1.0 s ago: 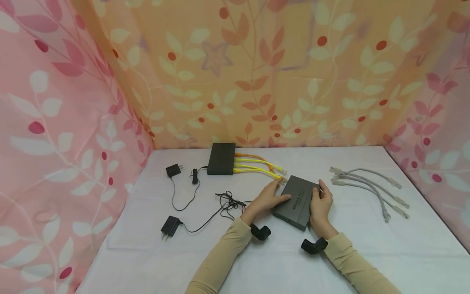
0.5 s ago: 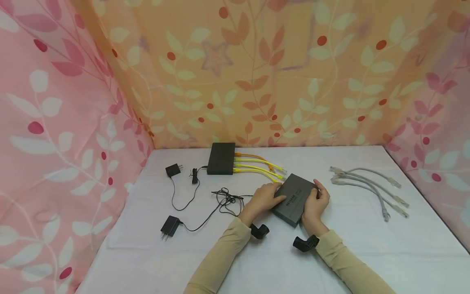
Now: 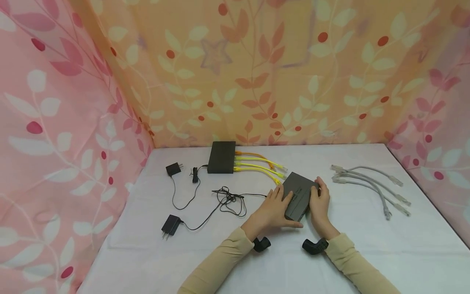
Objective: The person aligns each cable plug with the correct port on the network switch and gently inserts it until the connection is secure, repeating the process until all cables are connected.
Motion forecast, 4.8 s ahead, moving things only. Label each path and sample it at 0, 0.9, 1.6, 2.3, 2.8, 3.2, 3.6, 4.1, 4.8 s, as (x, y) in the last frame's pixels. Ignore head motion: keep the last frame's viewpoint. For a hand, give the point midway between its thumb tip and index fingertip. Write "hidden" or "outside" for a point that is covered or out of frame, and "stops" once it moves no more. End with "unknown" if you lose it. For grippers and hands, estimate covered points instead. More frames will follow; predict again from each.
gray ethernet cable: (372, 180) (372, 180) (372, 180) (372, 180) (372, 180) (372, 180) (384, 187) (393, 194) (401, 199)
right hand: (316, 182) (317, 187) (318, 186) (319, 182) (338, 171) (347, 166) (343, 168) (345, 170) (345, 171)

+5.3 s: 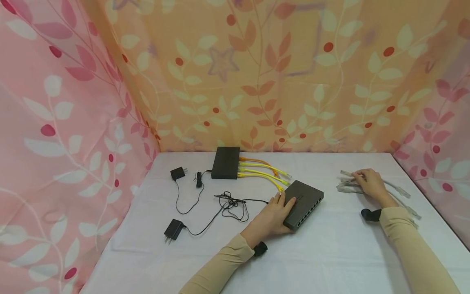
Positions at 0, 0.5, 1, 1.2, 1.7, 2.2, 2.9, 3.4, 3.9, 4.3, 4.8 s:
gray ethernet cable: (391, 195) (392, 195) (392, 197) (392, 197) (391, 207) (379, 200) (368, 218) (354, 234) (345, 239) (336, 244) (329, 245)
right hand: (356, 175) (355, 173) (349, 178) (347, 179) (342, 182) (341, 185) (331, 202) (324, 216) (317, 225) (312, 231) (308, 233)

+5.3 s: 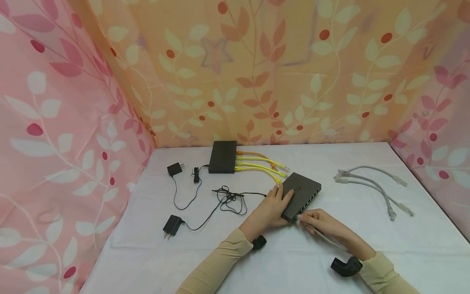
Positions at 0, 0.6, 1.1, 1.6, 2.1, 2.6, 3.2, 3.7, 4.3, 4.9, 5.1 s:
gray ethernet cable: (323, 237) (322, 239) (322, 239) (322, 238) (322, 239) (326, 241) (333, 248) stops
gray ethernet cable: (376, 184) (376, 184) (376, 184) (376, 184) (376, 184) (376, 184) (376, 184) (376, 184) (351, 175) stops
right hand: (304, 225) (299, 222) (297, 222) (299, 222) (299, 224) (304, 223) (324, 189) (341, 172) (349, 172) stops

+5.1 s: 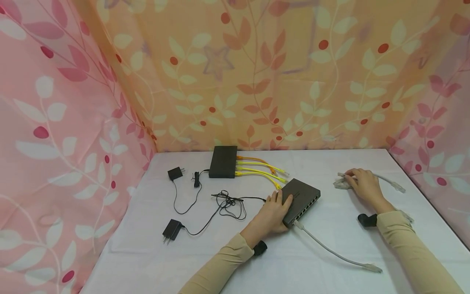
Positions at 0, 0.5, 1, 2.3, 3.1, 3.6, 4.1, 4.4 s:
gray ethernet cable: (350, 178) (345, 180) (361, 205) (362, 222) (355, 232) (353, 237) (350, 243) (347, 244)
right hand: (347, 176) (342, 180) (335, 184) (327, 200) (320, 207) (319, 211) (314, 218) (313, 222)

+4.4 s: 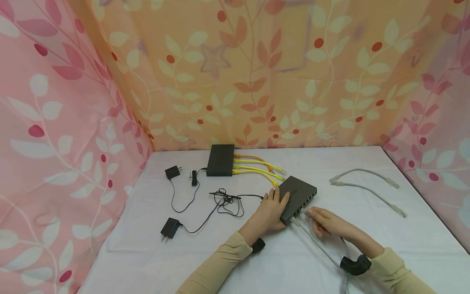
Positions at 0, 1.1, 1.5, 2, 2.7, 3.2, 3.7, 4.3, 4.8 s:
right hand: (309, 219) (303, 219) (302, 221) (301, 220) (300, 220) (310, 217) (319, 207) (326, 192) (334, 187)

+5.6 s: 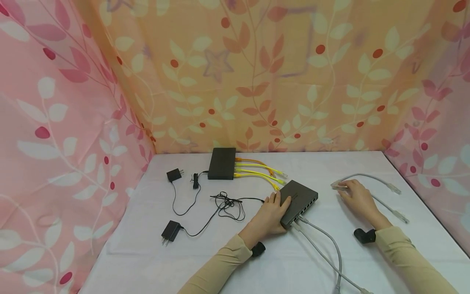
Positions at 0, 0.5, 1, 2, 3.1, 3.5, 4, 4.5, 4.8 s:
gray ethernet cable: (374, 197) (375, 198) (377, 201) (363, 220) (349, 230) (348, 232) (346, 236) (344, 239) (343, 239)
right hand: (341, 189) (341, 188) (340, 189) (334, 195) (323, 207) (323, 212) (319, 215) (315, 217) (314, 218)

